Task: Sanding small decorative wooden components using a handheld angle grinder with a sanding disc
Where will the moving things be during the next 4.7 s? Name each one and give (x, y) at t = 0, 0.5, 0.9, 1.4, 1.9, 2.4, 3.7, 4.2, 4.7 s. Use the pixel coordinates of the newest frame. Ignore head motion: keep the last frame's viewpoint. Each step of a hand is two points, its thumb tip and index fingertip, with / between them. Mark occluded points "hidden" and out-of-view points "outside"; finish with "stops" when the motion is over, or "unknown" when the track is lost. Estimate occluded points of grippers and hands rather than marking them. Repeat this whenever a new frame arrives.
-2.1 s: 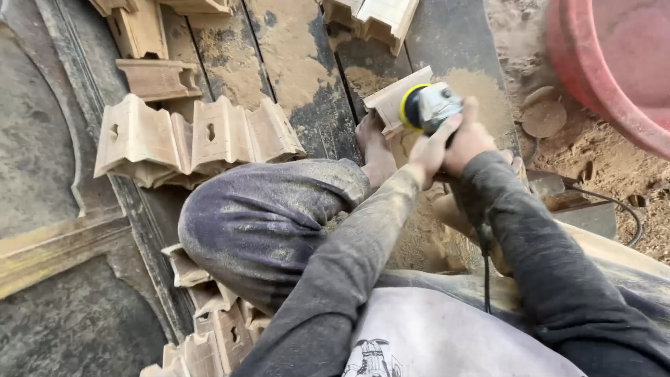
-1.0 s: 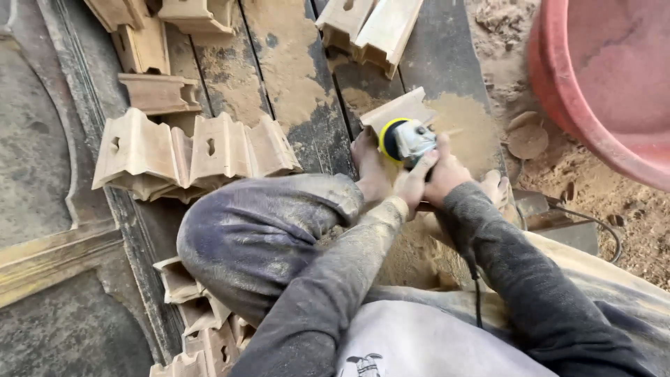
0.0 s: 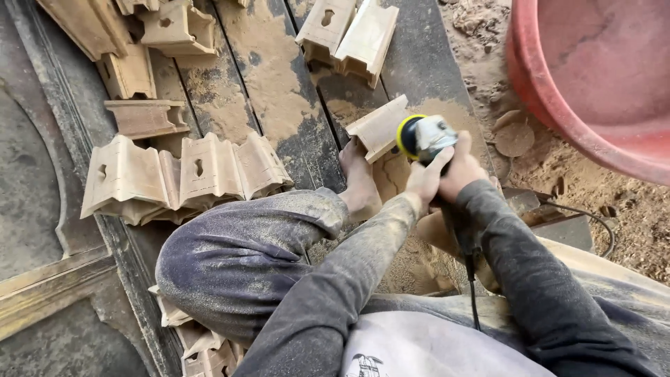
green angle grinder with yellow sanding disc: (442, 165) (492, 183) (498, 175) (505, 168) (456, 169) (465, 164) (454, 135) (462, 159) (469, 184)
carved hollow wooden block: (380, 128) (382, 118) (370, 102) (364, 177) (347, 176) (304, 108) (283, 77) stops
carved hollow wooden block: (147, 117) (147, 117) (147, 117) (147, 117) (147, 117) (147, 117) (189, 88) (347, 102) (372, 157)
left hand: (467, 148)/(441, 155) (389, 134)/(387, 102) (368, 131)/(359, 79) (353, 183)/(359, 137) (341, 177)/(335, 175) (294, 114)/(298, 111) (174, 71)/(171, 80) (324, 58)/(312, 49) (354, 151)/(349, 146)
right hand: (429, 171)/(458, 139) (471, 185)/(523, 155) (478, 172)/(533, 147) (491, 172)/(524, 139) (441, 176)/(457, 146) (451, 169)/(483, 137) (441, 145)/(475, 115) unknown

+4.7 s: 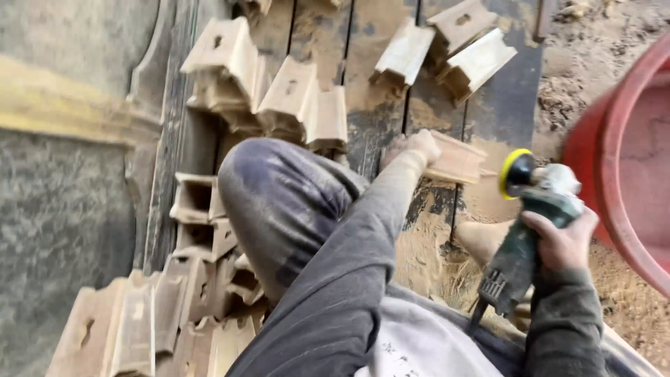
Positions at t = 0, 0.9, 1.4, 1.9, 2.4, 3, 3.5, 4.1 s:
green angle grinder with yellow sanding disc: (539, 218) (505, 167) (504, 158) (499, 160) (490, 179) (483, 193) (471, 185) (484, 198)
carved hollow wooden block: (452, 158) (474, 142) stops
left hand: (435, 146)/(426, 142) (544, 153)/(496, 168) (539, 144)/(493, 160) (536, 147)/(491, 162) (513, 172)/(479, 182) (507, 188)/(481, 196) (497, 182)/(477, 187) (508, 192)/(486, 199)
right hand: (528, 211)/(550, 197) (510, 149)/(521, 154) (509, 146)/(523, 148) (496, 149)/(514, 150) (483, 173)/(512, 170) (475, 187)/(503, 183) (461, 189)/(493, 178) (470, 198)/(502, 189)

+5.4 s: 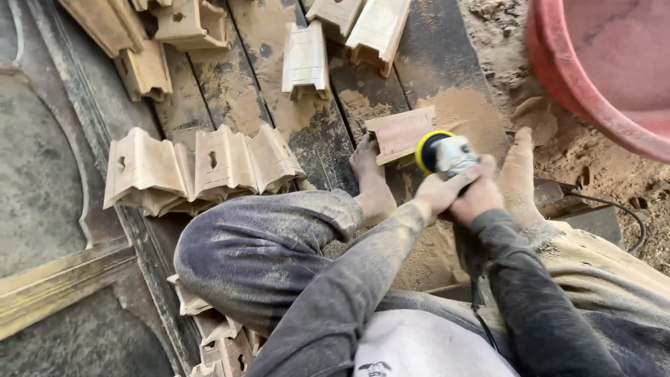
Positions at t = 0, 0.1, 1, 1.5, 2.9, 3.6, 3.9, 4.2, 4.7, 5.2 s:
green angle grinder with yellow sanding disc: (461, 183) (458, 184) (506, 176) (489, 171) (426, 130) (411, 129) (410, 132) (411, 129) (428, 133) (450, 143)
left hand: (483, 172)/(465, 179) (480, 172)/(459, 181) (405, 129)/(404, 118) (393, 141)/(383, 114) (444, 109)/(423, 132) (423, 108)/(390, 127) (421, 113)/(397, 130) (422, 113)/(399, 127) (447, 113)/(425, 137) (479, 121)/(455, 138)
right hand: (447, 193)/(475, 165) (448, 191)/(477, 162) (483, 171)/(540, 145) (470, 168)/(522, 139) (418, 136)/(443, 108) (399, 136)/(422, 110) (401, 135)/(424, 107) (398, 136)/(422, 106) (418, 146)/(443, 110) (438, 155)/(465, 123)

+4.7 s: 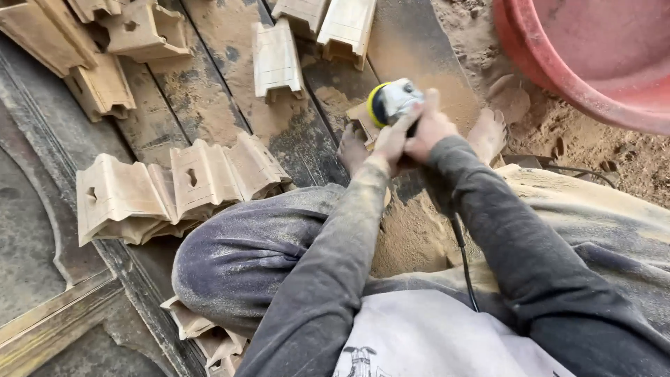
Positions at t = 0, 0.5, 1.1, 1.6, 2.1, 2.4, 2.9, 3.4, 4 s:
green angle grinder with yellow sanding disc: (412, 128) (435, 136) (421, 152) (426, 162) (401, 159) (396, 168) (413, 154) (430, 154) (451, 159)
left hand: (431, 108)/(410, 132) (464, 114)/(440, 131) (448, 133)/(432, 142) (450, 145)/(428, 154) (421, 137)/(415, 145) (428, 149)/(388, 138) (439, 144)/(418, 146) (462, 141)/(436, 149) (471, 146)/(447, 156)
right hand: (404, 141)/(425, 104) (425, 148)/(447, 115) (414, 162)/(437, 129) (416, 168)/(438, 138) (402, 177)/(422, 142) (395, 178)/(409, 140) (403, 166)/(424, 132) (421, 156)/(444, 129) (440, 162)/(466, 133)

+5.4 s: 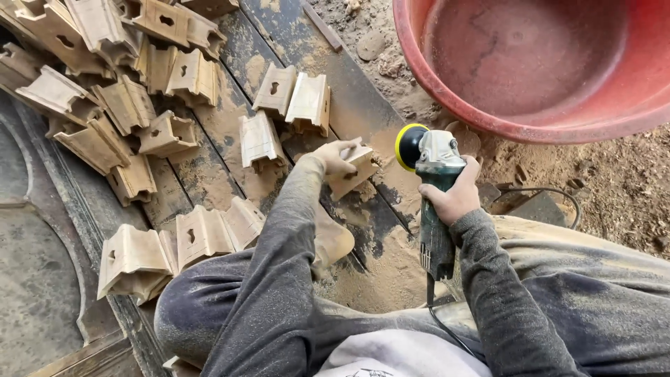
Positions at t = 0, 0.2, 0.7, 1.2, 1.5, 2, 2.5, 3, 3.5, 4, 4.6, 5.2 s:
green angle grinder with yellow sanding disc: (438, 186) (441, 182) (447, 181) (411, 191) (409, 195) (396, 207) (348, 241) (362, 238) (389, 228) (420, 203) (377, 219) (358, 234)
carved hollow wooden block: (351, 171) (340, 154) (343, 177) (329, 233) (328, 227) (321, 226) (310, 226) (316, 223) (320, 222) (321, 226) (308, 227) (309, 225)
left hand: (355, 173)/(356, 148) (340, 153)/(337, 135) (339, 193)/(328, 159) (325, 234)/(305, 204) (325, 229)/(316, 227) (332, 240)/(320, 227) (331, 243)/(324, 238) (345, 238)/(336, 241) (344, 240)/(337, 234) (332, 234)/(326, 226) (336, 233)/(323, 227) (341, 234)/(332, 232)
right hand: (420, 185)/(462, 156) (422, 181)/(464, 153) (425, 179)/(464, 151) (397, 195)/(401, 167) (389, 207)/(403, 175) (385, 219)/(395, 173) (339, 255)/(339, 206) (356, 252)/(355, 203) (375, 231)/(387, 191) (403, 209)/(429, 173) (363, 230)/(378, 189) (348, 247)/(353, 201)

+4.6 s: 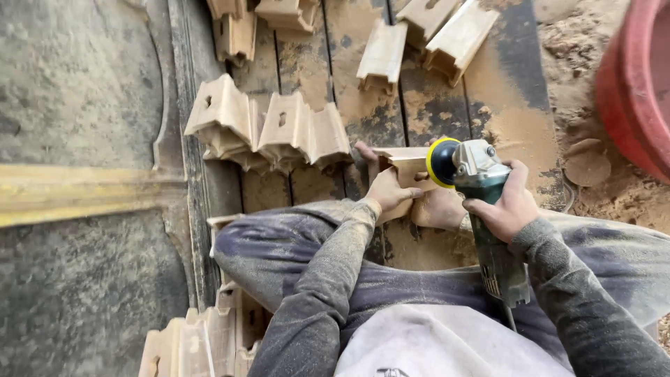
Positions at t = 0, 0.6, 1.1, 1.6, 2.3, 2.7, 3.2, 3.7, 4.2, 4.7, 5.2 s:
green angle grinder with yellow sanding disc: (486, 199) (456, 203) (482, 204) (519, 199) (476, 198) (450, 203) (474, 207) (506, 200) (525, 193) (451, 201) (465, 206)
carved hollow wooden block: (406, 170) (407, 171) (409, 169) (413, 174) (412, 162) (414, 162) (410, 165) (419, 165) (424, 168) (410, 165) (410, 164)
left hand: (429, 190)/(412, 177) (428, 193)/(416, 187) (426, 196)/(422, 185) (418, 202)/(413, 188) (433, 194)/(415, 180) (425, 195)/(417, 194) (426, 195)/(422, 190) (426, 194)/(417, 182) (410, 184)/(413, 162) (429, 194)/(417, 182) (427, 195)/(416, 190)
right hand: (465, 202)/(505, 170) (439, 210)/(468, 168) (460, 206)/(495, 171) (499, 192)/(545, 169) (449, 206)/(486, 165) (437, 214)/(459, 165) (459, 218)/(486, 170) (488, 199)/(528, 170) (502, 194)/(554, 162) (432, 211)/(461, 166) (449, 221)/(473, 169)

